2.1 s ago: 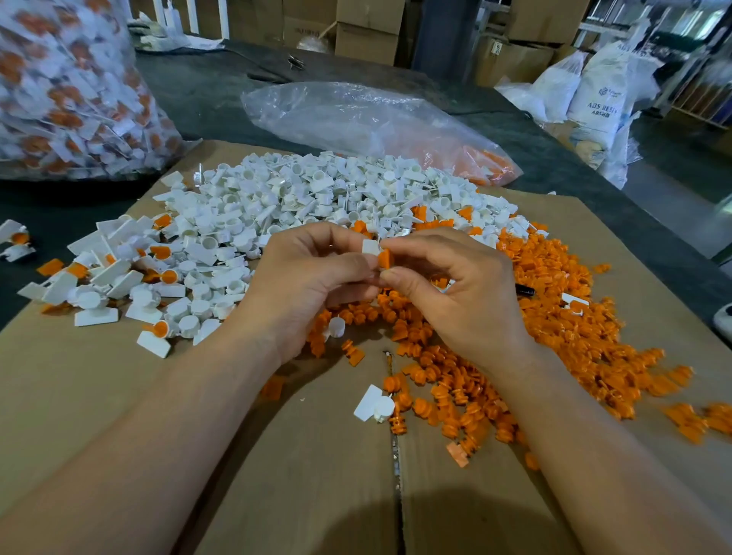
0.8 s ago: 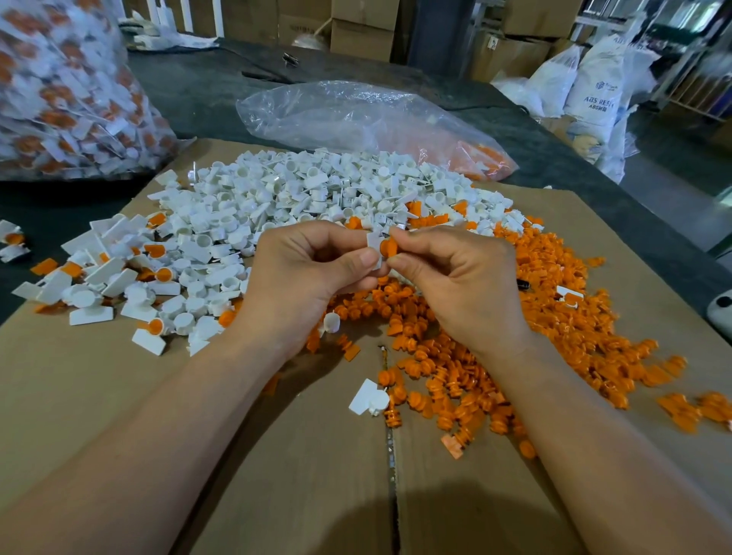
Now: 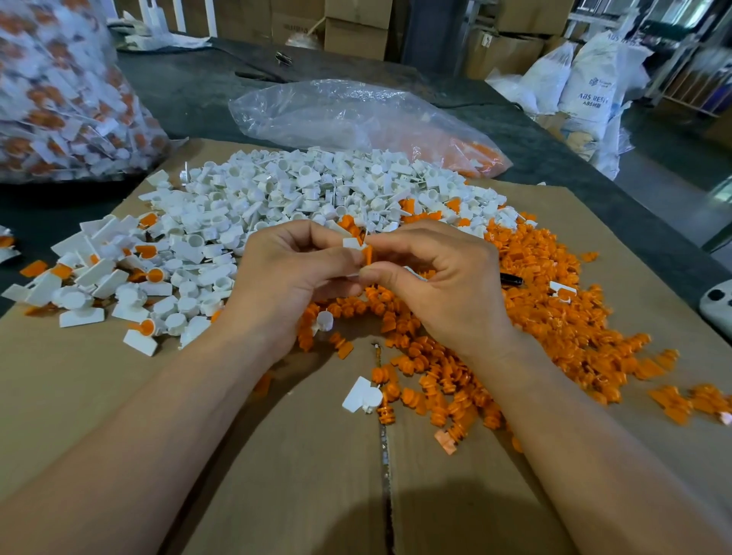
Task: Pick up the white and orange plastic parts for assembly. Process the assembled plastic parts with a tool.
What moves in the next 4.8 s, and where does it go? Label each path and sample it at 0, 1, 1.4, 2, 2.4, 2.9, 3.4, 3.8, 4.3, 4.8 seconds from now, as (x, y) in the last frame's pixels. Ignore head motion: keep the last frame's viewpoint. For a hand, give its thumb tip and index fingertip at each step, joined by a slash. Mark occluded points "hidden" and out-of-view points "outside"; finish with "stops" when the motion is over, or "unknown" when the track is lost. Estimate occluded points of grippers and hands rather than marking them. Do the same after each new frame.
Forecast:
white plastic tab part: (353, 246) (354, 251) (350, 252) (351, 251) (353, 251) (351, 249) (343, 244) (343, 245) (324, 224) (308, 208)
orange plastic cap: (367, 255) (370, 261) (365, 259) (367, 260) (369, 262) (367, 257) (358, 252) (358, 252) (340, 226) (326, 210)
pliers with cloth-wrapped handle: hidden hidden hidden hidden hidden (409, 274) (428, 278) (429, 276) (439, 227) (407, 244)
left hand: (366, 257)/(358, 256) (366, 262)/(355, 263) (362, 259)/(346, 260) (363, 262)/(349, 263) (368, 263)/(354, 263) (364, 260)/(348, 257) (354, 251)/(340, 249) (354, 251)/(340, 249) (337, 233)/(320, 232) (322, 214)/(312, 212)
right hand: (361, 261)/(363, 232) (361, 271)/(360, 237) (362, 273)/(356, 240) (360, 270)/(358, 233) (363, 268)/(359, 237) (390, 252)/(391, 224) (418, 311)/(437, 246) (421, 299)/(436, 243) (450, 253)/(439, 217) (388, 254)/(399, 221)

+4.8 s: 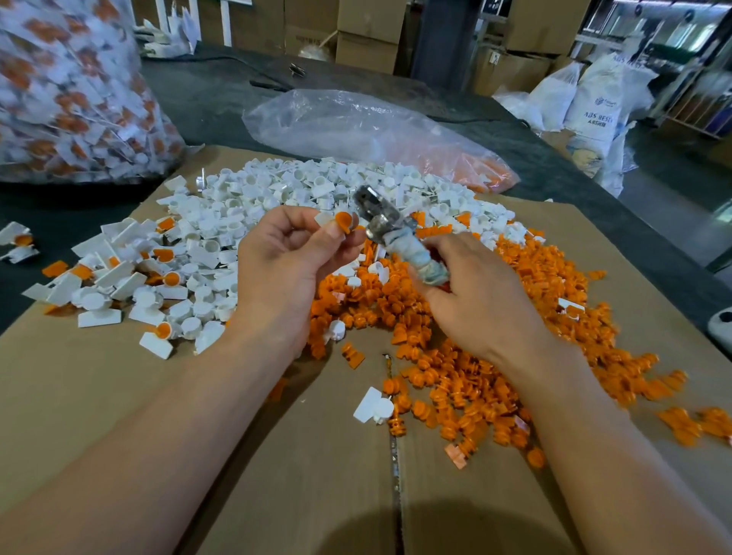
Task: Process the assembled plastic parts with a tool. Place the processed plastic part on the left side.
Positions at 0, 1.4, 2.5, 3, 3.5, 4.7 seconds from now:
white plastic tab part: (327, 220) (322, 226) (343, 248) (342, 250) (356, 262) (377, 273)
orange plastic cap: (344, 222) (335, 226) hidden hidden hidden (380, 261)
pliers with cloth-wrapped handle: (421, 257) (400, 272) (435, 272) (432, 275) (424, 282) hidden
left hand: (340, 225)/(331, 223) (335, 228)/(335, 235) (341, 242)/(346, 238) (342, 243)/(343, 245) (355, 252)/(355, 253) (371, 254)/(377, 268)
right hand: (402, 267)/(413, 235) (377, 287)/(396, 277) (406, 285)/(445, 254) (403, 292)/(446, 254) (393, 288)/(416, 237) (375, 279)/(377, 258)

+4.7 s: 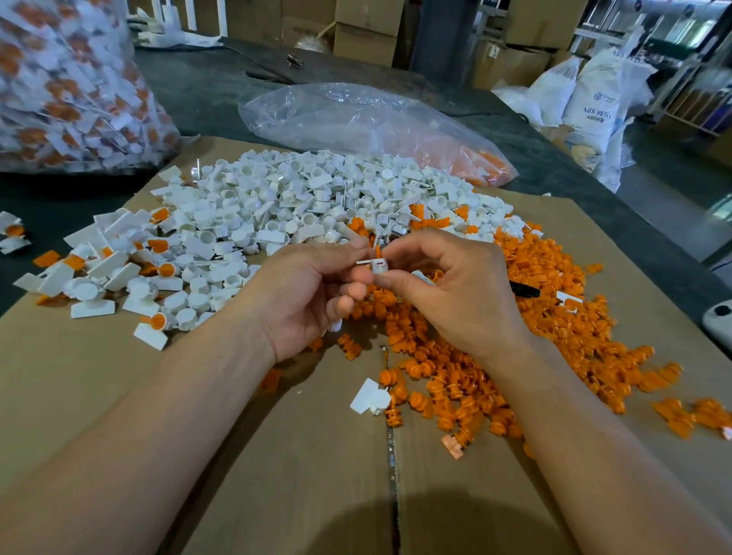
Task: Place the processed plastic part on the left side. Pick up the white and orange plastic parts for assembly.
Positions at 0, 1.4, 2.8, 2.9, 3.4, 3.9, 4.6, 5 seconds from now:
white plastic tab part: hidden hidden (323, 231) (331, 235) (350, 255) (356, 256) (363, 258) (364, 263)
orange plastic cap: hidden hidden hidden hidden (384, 276) (397, 268) (386, 258) (378, 271)
left hand: (368, 245)/(374, 259) (138, 187)/(163, 191) (332, 235)/(343, 209) (338, 244)/(353, 219) (347, 257)/(360, 239) (354, 273)/(355, 252) (364, 272)/(361, 261) (371, 280)/(368, 270)
right hand: (372, 270)/(375, 249) (417, 308)/(443, 252) (367, 300)/(358, 277) (359, 311)/(348, 282) (378, 274)/(375, 262) (388, 279)/(378, 250) (379, 266)/(374, 225) (370, 281)/(365, 251)

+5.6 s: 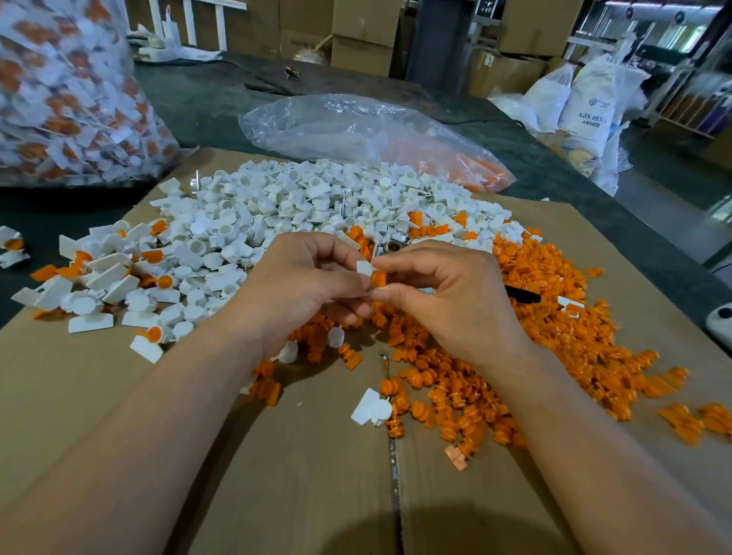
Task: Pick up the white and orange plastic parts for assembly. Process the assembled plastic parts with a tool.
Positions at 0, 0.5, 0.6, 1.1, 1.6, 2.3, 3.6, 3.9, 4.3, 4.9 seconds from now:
pliers with cloth-wrapped handle: (434, 291) (434, 291) (434, 291) (434, 291) (434, 291) (434, 291) (434, 291) (434, 291) (434, 294) (438, 256)
white plastic tab part: (364, 270) (366, 273) (364, 271) (365, 268) (364, 272) (362, 266) (359, 264) (356, 262) (364, 260) (355, 258)
orange plastic cap: (379, 278) (380, 280) (380, 281) (380, 277) (378, 280) (380, 276) (374, 268) (371, 264) (379, 266) (370, 262)
left hand: (369, 288)/(370, 278) (370, 292)/(368, 280) (372, 289)/(369, 279) (373, 281)/(370, 278) (379, 290)/(370, 280) (371, 282)/(369, 278) (367, 274)/(363, 271) (365, 270)/(362, 269) (371, 270)/(370, 266) (363, 267)/(364, 265)
right hand: (371, 287)/(370, 253) (371, 290)/(368, 255) (371, 290)/(367, 253) (369, 282)/(368, 251) (370, 287)/(369, 258) (369, 285)/(367, 243) (391, 261)/(393, 220) (431, 285)/(448, 244) (422, 322)/(447, 268) (451, 283)/(451, 236)

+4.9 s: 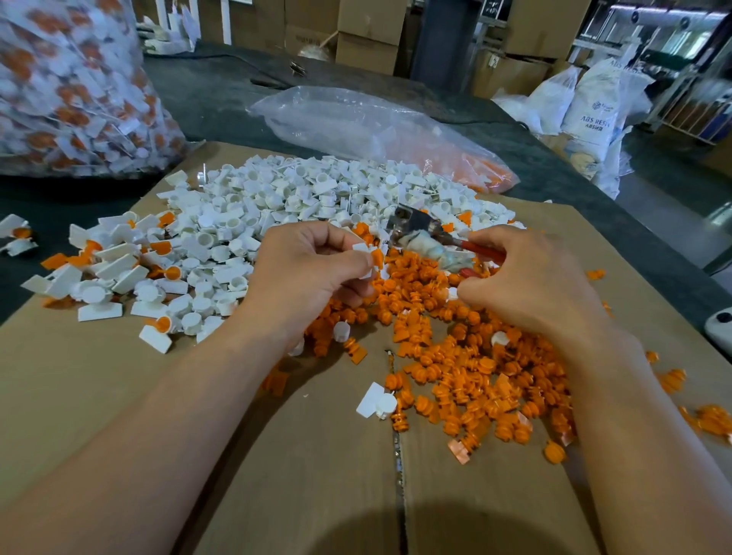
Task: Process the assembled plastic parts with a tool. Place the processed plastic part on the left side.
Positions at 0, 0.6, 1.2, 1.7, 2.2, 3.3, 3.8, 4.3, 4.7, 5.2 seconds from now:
pliers with cloth-wrapped handle: (451, 252) (460, 233) (415, 258) (414, 262) (406, 265) (435, 249) (432, 275) (432, 275) stops
white plastic tab part: (363, 254) (358, 243) (331, 214) (330, 216) (324, 220) (345, 234) (371, 261) (371, 264) (372, 265) (376, 268)
orange plastic cap: (377, 257) (372, 244) (347, 214) (346, 219) (339, 221) (355, 227) (383, 260) (385, 262) (386, 263) (390, 266)
left hand: (370, 262)/(372, 260) (368, 249)/(362, 245) (351, 222)/(343, 218) (345, 223)/(342, 222) (336, 226)/(335, 225) (343, 228)/(346, 230) (368, 252)/(376, 257) (370, 254)/(377, 257) (373, 250)/(379, 253) (378, 255)/(385, 255)
right hand: (456, 280)/(457, 235) (444, 242)/(458, 245) (397, 273)/(406, 241) (393, 280)/(415, 273) (383, 285)/(406, 280) (406, 266)/(447, 261) (399, 290)/(441, 267) (399, 293)/(431, 244) (393, 275)/(381, 233) (393, 266)/(377, 244)

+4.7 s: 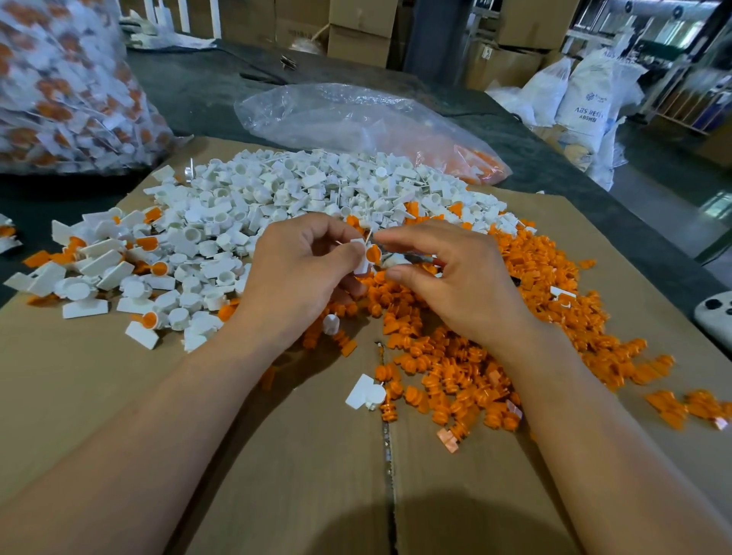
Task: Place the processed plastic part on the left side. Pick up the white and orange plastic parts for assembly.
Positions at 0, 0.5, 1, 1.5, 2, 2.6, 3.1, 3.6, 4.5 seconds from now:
white plastic tab part: (360, 256) (365, 260) (376, 254) (375, 252) (375, 251) (326, 212) hidden hidden hidden
orange plastic cap: (374, 254) (378, 257) (383, 242) (382, 241) (381, 239) hidden hidden hidden hidden
left hand: (361, 242)/(367, 245) (366, 247)/(372, 246) (364, 256)/(381, 245) (363, 257)/(379, 244) (370, 252)/(379, 243) (317, 217)/(322, 216) unknown
right hand: (382, 266)/(369, 224) (381, 257)/(365, 235) (389, 248)/(372, 233) (387, 250)/(373, 229) (385, 251)/(372, 237) (379, 254)/(369, 243) (386, 252)/(378, 241) (386, 253)/(379, 240) (400, 243)/(393, 237)

